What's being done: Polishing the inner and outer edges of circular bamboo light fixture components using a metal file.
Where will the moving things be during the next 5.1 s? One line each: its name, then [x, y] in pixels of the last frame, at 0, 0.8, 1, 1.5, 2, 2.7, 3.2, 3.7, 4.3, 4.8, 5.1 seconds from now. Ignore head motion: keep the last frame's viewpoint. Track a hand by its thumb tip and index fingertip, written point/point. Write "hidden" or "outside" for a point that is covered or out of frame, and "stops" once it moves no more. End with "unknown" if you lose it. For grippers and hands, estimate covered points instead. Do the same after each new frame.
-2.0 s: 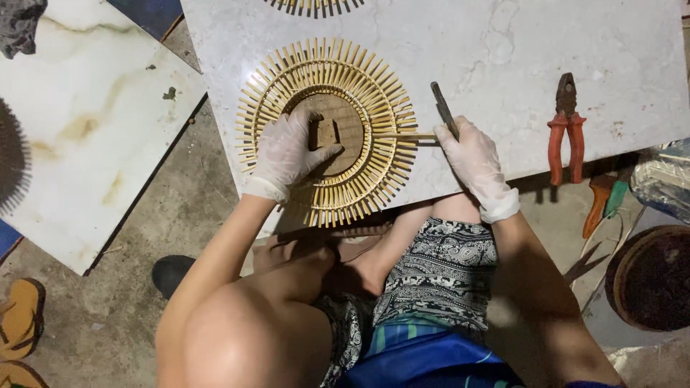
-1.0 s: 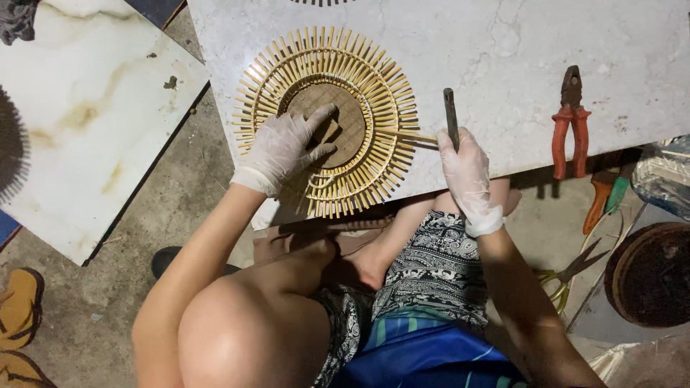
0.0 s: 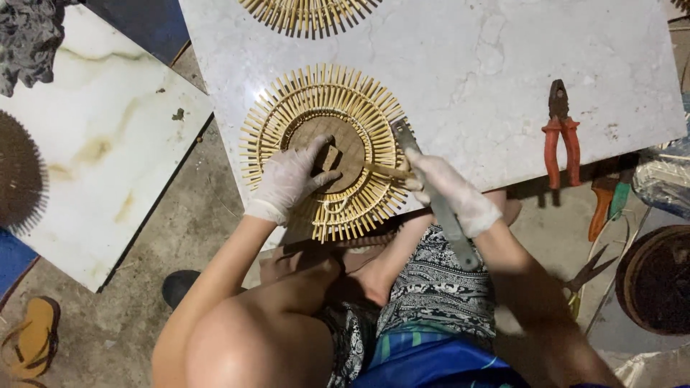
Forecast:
spoked bamboo ring: [327, 152] [327, 151] [327, 151] [325, 151] [331, 155] [328, 147] [328, 148] [331, 144] [329, 135] stops
wooden disc with square knob: [327, 155] [326, 153] [326, 153] [326, 154] [331, 160] [326, 152] [327, 153] [331, 147] [325, 137] stops
flat metal file: [434, 194] [444, 278] [430, 240] [440, 175] [440, 173] [448, 202] [436, 206] [443, 124] [459, 132] [429, 135] [429, 135]
notched bamboo stick: [404, 176] [359, 159] [370, 200] [416, 172] [416, 162] [449, 212] [447, 222] [419, 147] [422, 145] [415, 145] [414, 144]
left hand: [336, 176]/[321, 136] [334, 170]/[331, 161] [354, 202]/[357, 197] [331, 179]/[326, 128] [340, 183]/[326, 143] [345, 166]/[312, 141] [347, 167]/[308, 146] [344, 164]/[314, 135] [341, 148]/[296, 126] [336, 160]/[320, 116] [336, 160]/[320, 120]
right hand: [408, 148]/[405, 175] [432, 286]/[420, 291] [408, 235]/[407, 209] [429, 177]/[429, 166] [431, 167]/[432, 155] [446, 187]/[423, 201] [434, 192]/[424, 219] [432, 135]/[439, 130] [443, 143]/[447, 138] [418, 144]/[427, 140] [423, 146]/[431, 143]

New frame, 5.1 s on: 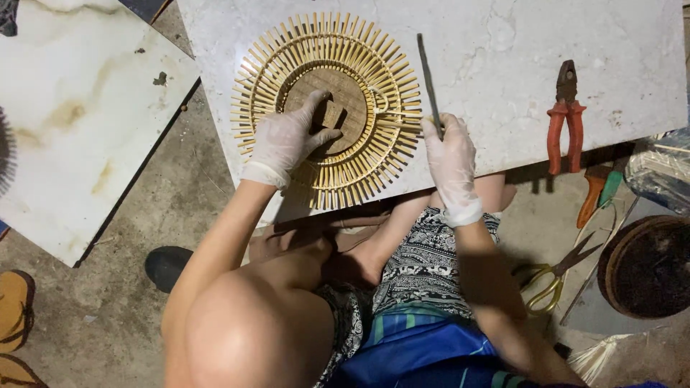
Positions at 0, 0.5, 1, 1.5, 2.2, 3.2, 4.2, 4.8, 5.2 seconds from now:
spoked bamboo ring: [327, 110] [325, 127] [326, 131] [324, 132] [326, 117] [331, 113] [336, 123] [334, 127] [335, 120]
wooden disc with square knob: [327, 111] [324, 130] [324, 134] [321, 134] [324, 121] [327, 113] [332, 125] [332, 130] [332, 121]
flat metal file: [434, 113] [436, 181] [439, 178] [443, 178] [430, 104] [451, 112] [453, 139] [436, 187] [459, 165]
notched bamboo stick: [418, 122] [442, 192] [449, 187] [454, 185] [415, 119] [424, 119] [439, 149] [436, 198] [442, 174]
left hand: [337, 135]/[321, 91] [342, 147]/[312, 111] [341, 149]/[311, 112] [340, 147]/[312, 111] [346, 132]/[319, 78] [352, 124]/[312, 68] [355, 139]/[315, 75] [352, 146]/[330, 89] [352, 131]/[316, 85]
right hand: [428, 124]/[436, 121] [438, 161]/[418, 172] [439, 159]/[420, 171] [443, 162]/[424, 171] [420, 113]/[431, 107] [435, 119]/[445, 115] [450, 124]/[433, 135] [441, 164]/[417, 173] [446, 158]/[430, 162]

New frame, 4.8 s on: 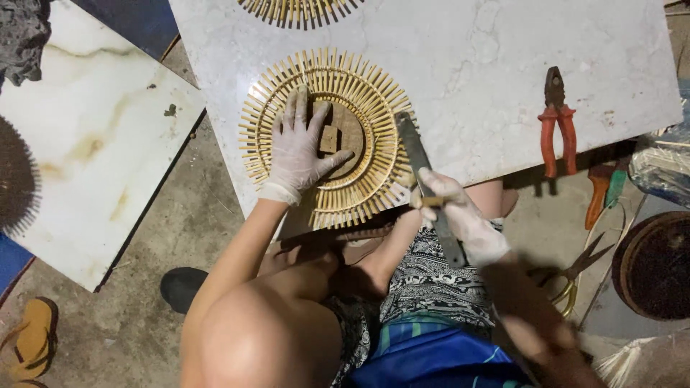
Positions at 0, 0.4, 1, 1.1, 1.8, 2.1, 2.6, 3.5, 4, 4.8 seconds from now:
wooden disc with square knob: [327, 141] [327, 133] [327, 134] [326, 134] [324, 134] [325, 135] [321, 135] [322, 133] stops
flat metal file: [429, 191] [449, 168] [436, 128] [431, 128] [447, 137] [460, 153] [445, 185] [426, 101] [453, 103] [455, 106]
notched bamboo stick: [430, 202] [433, 177] [417, 129] [416, 129] [449, 177] [478, 182] [465, 218] [410, 110] [437, 117] [431, 116]
left hand: [347, 155]/[323, 103] [346, 142]/[310, 100] [353, 135]/[322, 94] [352, 135]/[322, 94] [365, 173]/[348, 123] [364, 173]/[349, 126] [363, 171]/[344, 122] [347, 147]/[310, 90] [342, 147]/[299, 97] [340, 148]/[295, 99]
right hand: [432, 168]/[410, 178] [436, 162]/[421, 166] [425, 133]/[437, 127] [422, 130]/[432, 125] [444, 137]/[453, 137] [450, 161]/[457, 155] [439, 188]/[447, 181] [415, 106]/[421, 98] [438, 112]/[445, 103] [438, 114]/[443, 109]

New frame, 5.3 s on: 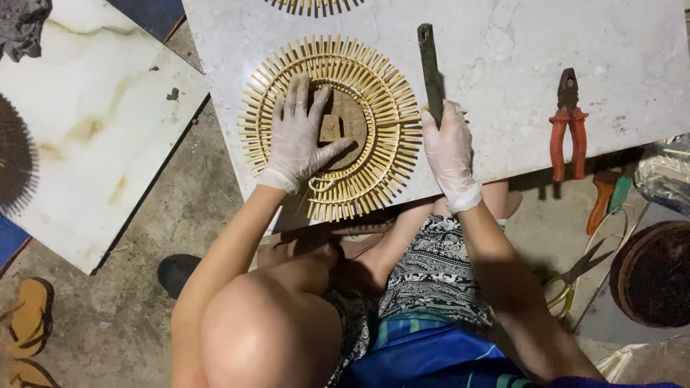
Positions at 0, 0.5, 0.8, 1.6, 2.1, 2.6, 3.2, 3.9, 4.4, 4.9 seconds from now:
spoked bamboo ring: [330, 128] [327, 125] [326, 124] [332, 127] [339, 120] [331, 114] [345, 120] [343, 110] [344, 126] [335, 121]
flat metal file: [437, 108] [458, 141] [463, 159] [524, 86] [526, 89] [500, 89] stops
notched bamboo stick: [417, 117] [458, 184] [476, 188] [513, 116] [510, 111] [504, 103] stops
left hand: [351, 143]/[322, 84] [366, 168]/[353, 119] [362, 166]/[353, 120] [359, 174]/[348, 156] [331, 147]/[323, 140] [187, 121]/[253, 115] [264, 128]/[271, 126] [265, 117]/[247, 110] [341, 186]/[309, 110] [357, 165]/[327, 84]
right hand: [427, 114]/[431, 106] [453, 139]/[457, 140] [451, 165]/[458, 161] [511, 80]/[525, 75] [494, 81]/[506, 63] [423, 74]/[419, 67] [415, 89]/[413, 80] [405, 79]/[414, 64] [386, 159]/[372, 92] [397, 51]/[410, 47]

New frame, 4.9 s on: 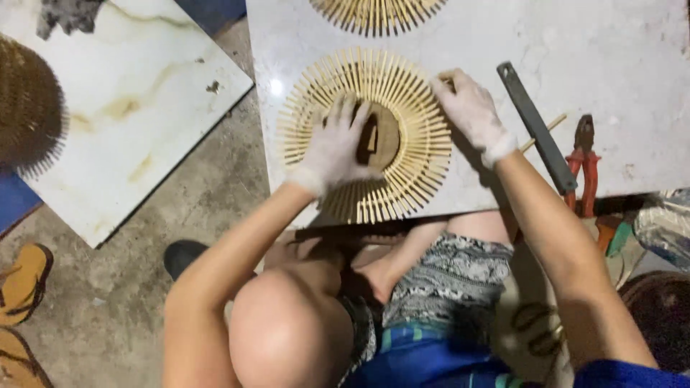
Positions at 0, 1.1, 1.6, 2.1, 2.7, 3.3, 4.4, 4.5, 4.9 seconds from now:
spoked bamboo ring: [363, 136] [360, 161] [381, 137] [363, 155] [355, 142] [350, 148] [347, 158] stops
wooden disc with square knob: [363, 138] [362, 161] [382, 135] [365, 155] [358, 145] [352, 148] [350, 159] stops
flat metal file: [536, 128] [536, 128] [536, 128] [536, 128] [536, 128] [545, 135] [469, 199] [472, 201] [480, 198]
left hand: [379, 181]/[363, 100] [381, 209]/[371, 123] [364, 198]/[346, 117] [341, 203]/[337, 121] [361, 193]/[329, 120] [352, 166]/[343, 126] [370, 208]/[376, 126] [386, 191]/[372, 120] [387, 193]/[357, 117]
right hand: [433, 80]/[443, 78] [398, 199]/[402, 146] [408, 198]/[422, 149] [391, 202]/[405, 146] [388, 186]/[398, 137] [533, 145]/[548, 131] [453, 196]/[446, 179] [457, 203]/[451, 179] [465, 196]/[460, 172]

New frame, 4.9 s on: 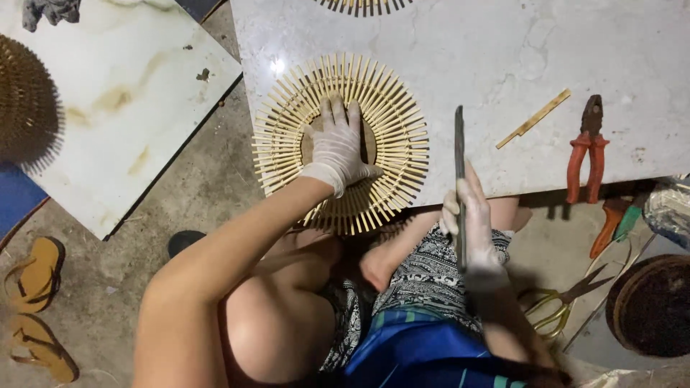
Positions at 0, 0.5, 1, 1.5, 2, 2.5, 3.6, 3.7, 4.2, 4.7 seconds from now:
flat metal file: [460, 190] [463, 179] [485, 187] [464, 180] [454, 193] [462, 183] [471, 190] [462, 187] [463, 184] [483, 175]
left hand: [382, 178]/[349, 99] [374, 183]/[358, 98] [386, 164]/[346, 82] [379, 177]/[358, 89] [368, 188]/[368, 101] [369, 187]/[347, 102] [372, 179]/[343, 108] [371, 178]/[345, 106] [363, 187]/[353, 108] [371, 171]/[339, 92]
right hand: [463, 179]/[459, 154] [457, 174]/[459, 149] [483, 179]/[478, 151] [458, 172]/[447, 146] [446, 186]/[438, 158] [461, 173]/[456, 146] [462, 182]/[464, 154] [444, 178]/[443, 154] [447, 177]/[446, 152] [478, 164]/[480, 140]

